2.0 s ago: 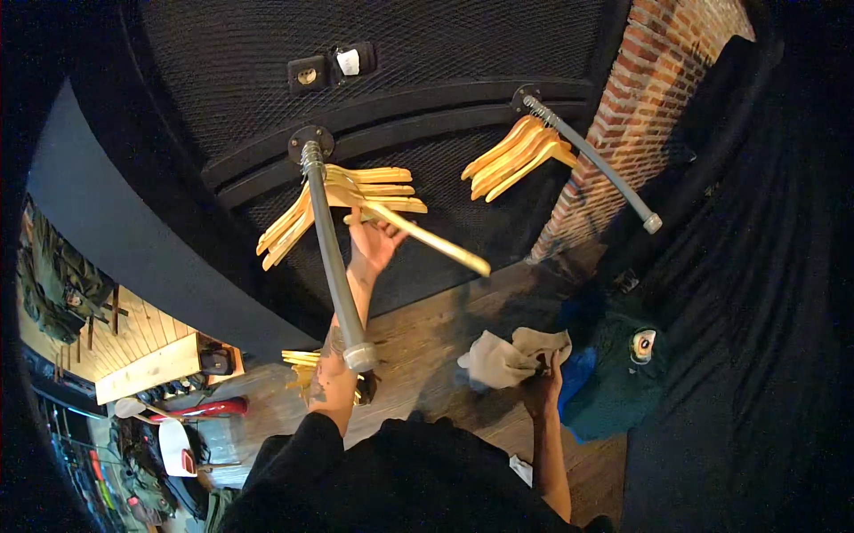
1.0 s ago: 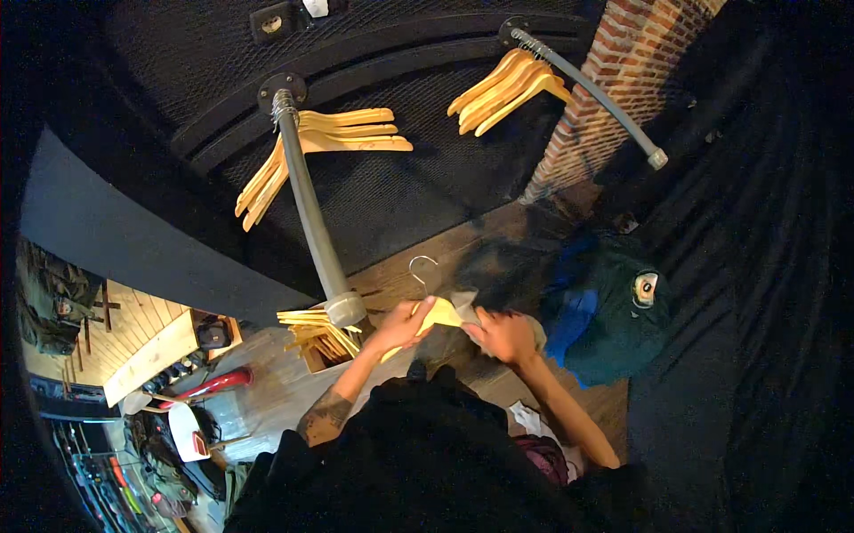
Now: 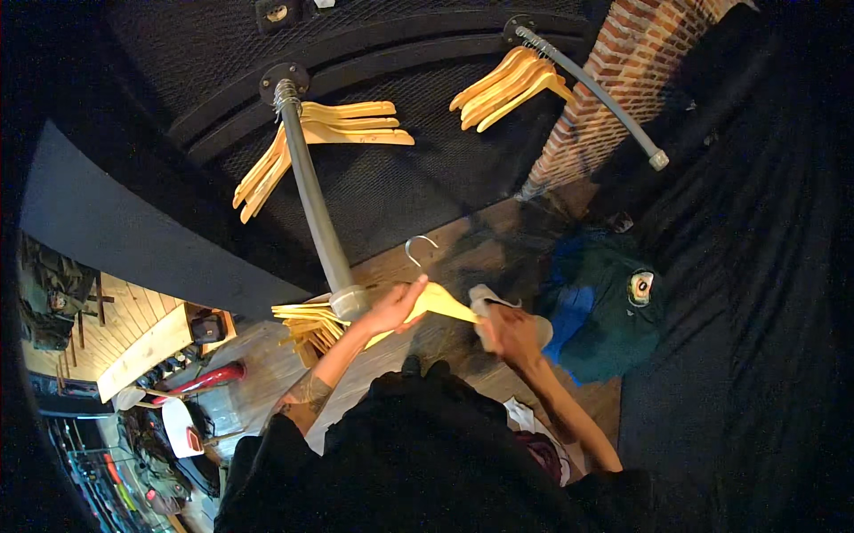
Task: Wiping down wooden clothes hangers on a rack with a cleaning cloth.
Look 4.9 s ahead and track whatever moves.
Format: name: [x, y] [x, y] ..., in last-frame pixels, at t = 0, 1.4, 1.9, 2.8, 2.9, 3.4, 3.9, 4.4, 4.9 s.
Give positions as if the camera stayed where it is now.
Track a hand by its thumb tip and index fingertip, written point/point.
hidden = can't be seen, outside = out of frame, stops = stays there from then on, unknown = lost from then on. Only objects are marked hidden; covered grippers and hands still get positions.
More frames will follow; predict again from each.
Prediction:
gray cleaning cloth: [507, 317] [439, 247] [445, 297] [461, 274] [470, 291] [466, 284] [504, 330] [479, 348] [470, 397]
wooden clothes hanger: [432, 300] [429, 226] [432, 269] [434, 288] [421, 269] [434, 282] [420, 285] [456, 323] [416, 330]
left hand: [428, 284]/[420, 319] [411, 250]/[436, 235] [434, 276]/[420, 252] [424, 301]/[419, 302] [405, 288]/[392, 302] [425, 294]/[410, 316] [397, 300]/[379, 320] [435, 328]/[419, 332] [403, 344]/[399, 337]
right hand: [478, 323]/[492, 314] [447, 277]/[440, 276] [455, 278]/[460, 275] [454, 304]/[456, 292] [473, 318]/[471, 305] [467, 309]/[461, 298] [516, 348]/[506, 335] [486, 344]/[484, 340] [473, 363]/[460, 372]

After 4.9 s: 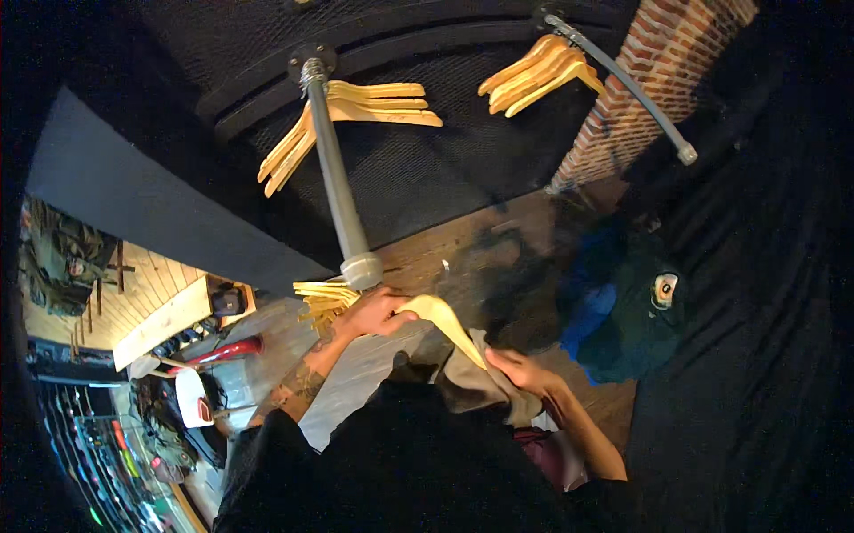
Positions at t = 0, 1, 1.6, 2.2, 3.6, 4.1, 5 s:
gray cleaning cloth: [480, 384] [357, 383] [367, 378] [356, 348] [328, 356] [432, 343] [544, 283]
wooden clothes hanger: [432, 310] [297, 364] [330, 329] [337, 311] hidden hidden hidden
wooden clothes hanger: [336, 113] [336, 113] [336, 113] [336, 113] [336, 113] [336, 113] [446, 191]
left hand: [418, 323]/[415, 317] [291, 368]/[284, 384] [258, 361]/[258, 363] [270, 412]/[273, 414] [317, 366]/[324, 350] [307, 165]/[339, 170] [432, 180]/[451, 184]
right hand: [487, 348]/[474, 357] [359, 397]/[351, 369] [354, 379]/[369, 369] [355, 336]/[365, 322] [351, 345]/[365, 321] [465, 333]/[447, 321] [586, 283]/[574, 265]

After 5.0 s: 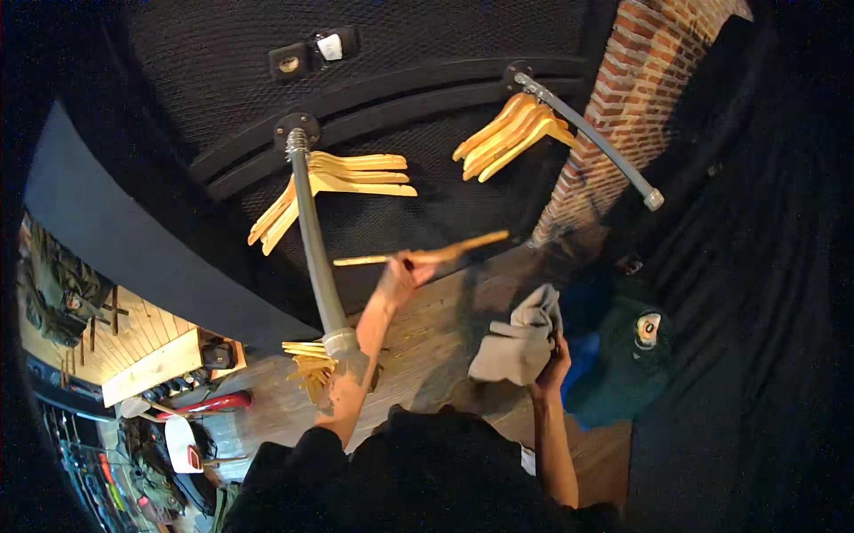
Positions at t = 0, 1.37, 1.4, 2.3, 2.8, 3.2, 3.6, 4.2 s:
gray cleaning cloth: [520, 341] [458, 415] [459, 417] [314, 464] [229, 381] [246, 394] [245, 388] [239, 374]
wooden clothes hanger: [424, 257] [467, 329] [464, 328] [259, 352] [231, 381] [231, 374] [239, 364] [257, 373]
left hand: [409, 249]/[427, 251] [472, 309]/[472, 315] [470, 309]/[469, 314] [238, 352]/[260, 357] [220, 391]/[225, 373] [228, 390]/[222, 363] [232, 381]/[233, 363] [238, 375]/[249, 385]
right hand: [562, 337]/[549, 321] [468, 407]/[476, 398] [468, 412]/[476, 402] [310, 458]/[323, 448] [234, 400]/[240, 373] [241, 379]/[257, 357] [256, 384]/[262, 383] [239, 366]/[246, 351]

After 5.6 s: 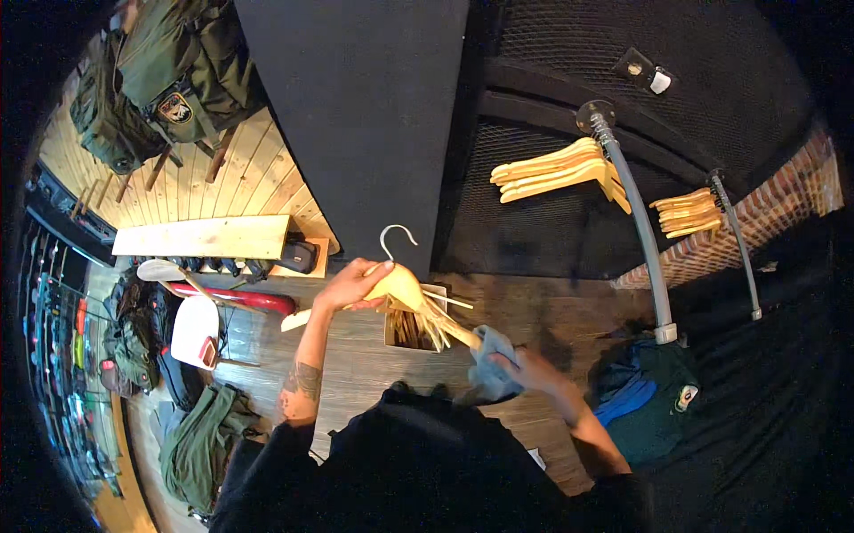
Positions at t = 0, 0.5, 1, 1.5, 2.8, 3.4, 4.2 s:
gray cleaning cloth: [492, 365] [475, 349] [501, 313] [514, 333] [459, 358] [504, 397] [480, 310]
wooden clothes hanger: [398, 286] [440, 306] [440, 324] [434, 295] [438, 277] [424, 344] [443, 336]
left hand: [394, 265]/[390, 292] [445, 291]/[440, 315] [451, 288]/[456, 302] [429, 274]/[436, 310] [436, 265]/[417, 244] [405, 308]/[402, 314] [443, 314]/[439, 342]
right hand: [490, 355]/[494, 358] [464, 319]/[460, 303] [470, 332]/[463, 299] [488, 336]/[478, 306] [465, 344]/[471, 319] [497, 381]/[497, 374] [457, 329]/[456, 302]

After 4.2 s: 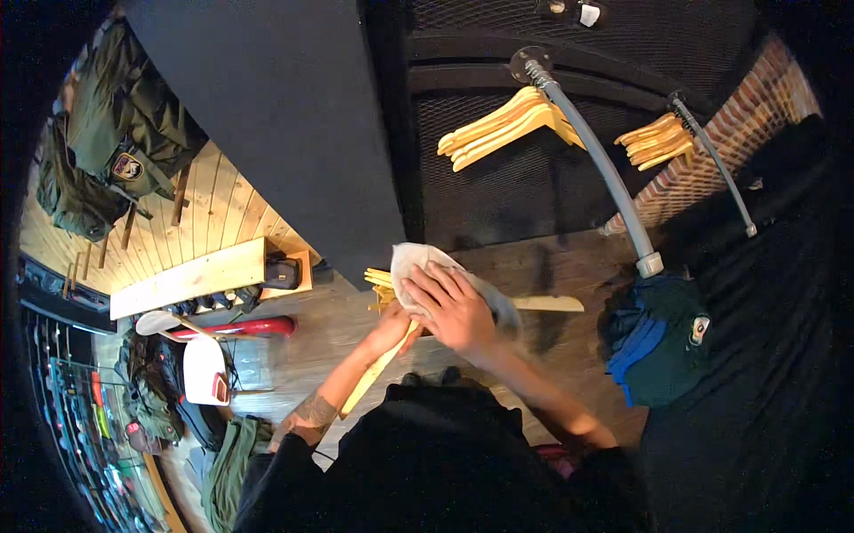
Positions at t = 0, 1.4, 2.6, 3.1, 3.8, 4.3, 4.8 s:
gray cleaning cloth: [447, 282] [394, 268] [390, 262] [408, 334] [498, 340] [503, 356] [493, 380]
wooden clothes hanger: [420, 317] [386, 224] [397, 267] [348, 242] [401, 265] [392, 316] [395, 327]
left hand: [413, 295]/[419, 324] [374, 238]/[395, 239] [382, 263]/[403, 259] [331, 253]/[363, 252] [378, 294]/[355, 281] [376, 336]/[359, 338] [370, 350]/[361, 350]
right hand: [429, 306]/[420, 279] [413, 310]/[403, 287] [406, 298]/[405, 287] [420, 365]/[414, 346] [528, 306]/[523, 304] [498, 356]/[504, 330] [500, 381]/[508, 368]

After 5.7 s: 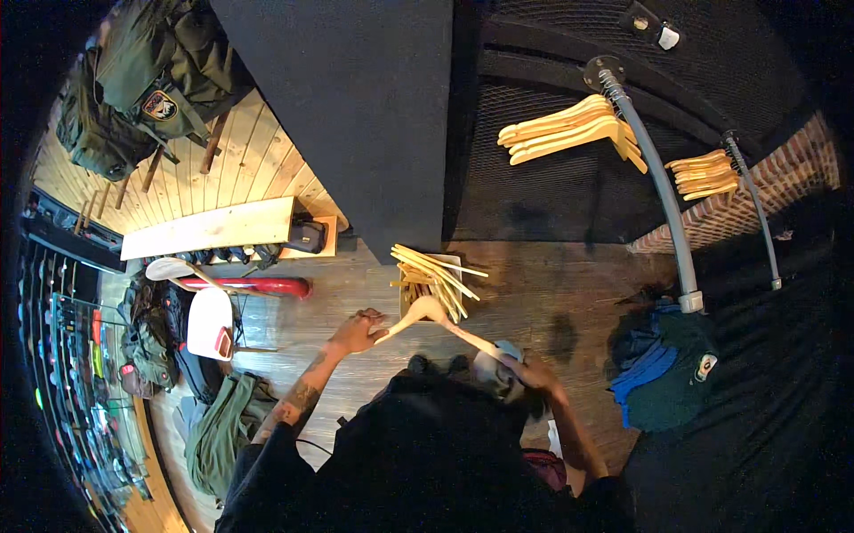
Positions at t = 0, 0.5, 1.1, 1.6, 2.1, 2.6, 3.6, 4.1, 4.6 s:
gray cleaning cloth: [502, 373] [470, 340] [452, 344] [518, 312] [574, 319] [594, 324] [554, 291] [435, 288] [487, 300]
wooden clothes hanger: [427, 309] [439, 287] hidden hidden hidden hidden hidden hidden hidden
wooden clothes hanger: [600, 128] [600, 128] [600, 128] [600, 128] [587, 125] [609, 156] [473, 271] [402, 354] [410, 348]
left hand: [386, 333]/[386, 319] [357, 370]/[354, 358] [371, 346]/[371, 337] [503, 246]/[500, 238] [530, 133]/[540, 144] [560, 144]/[554, 147] [470, 235]/[474, 234] [448, 312]/[447, 282] [441, 305]/[449, 310]
right hand: [502, 360]/[504, 358] [457, 325]/[468, 324] [448, 321]/[461, 318] [550, 313]/[540, 305] [615, 318]/[602, 309] [633, 321]/[616, 308] [609, 289]/[594, 270] [466, 255]/[467, 231] [547, 253]/[506, 257]

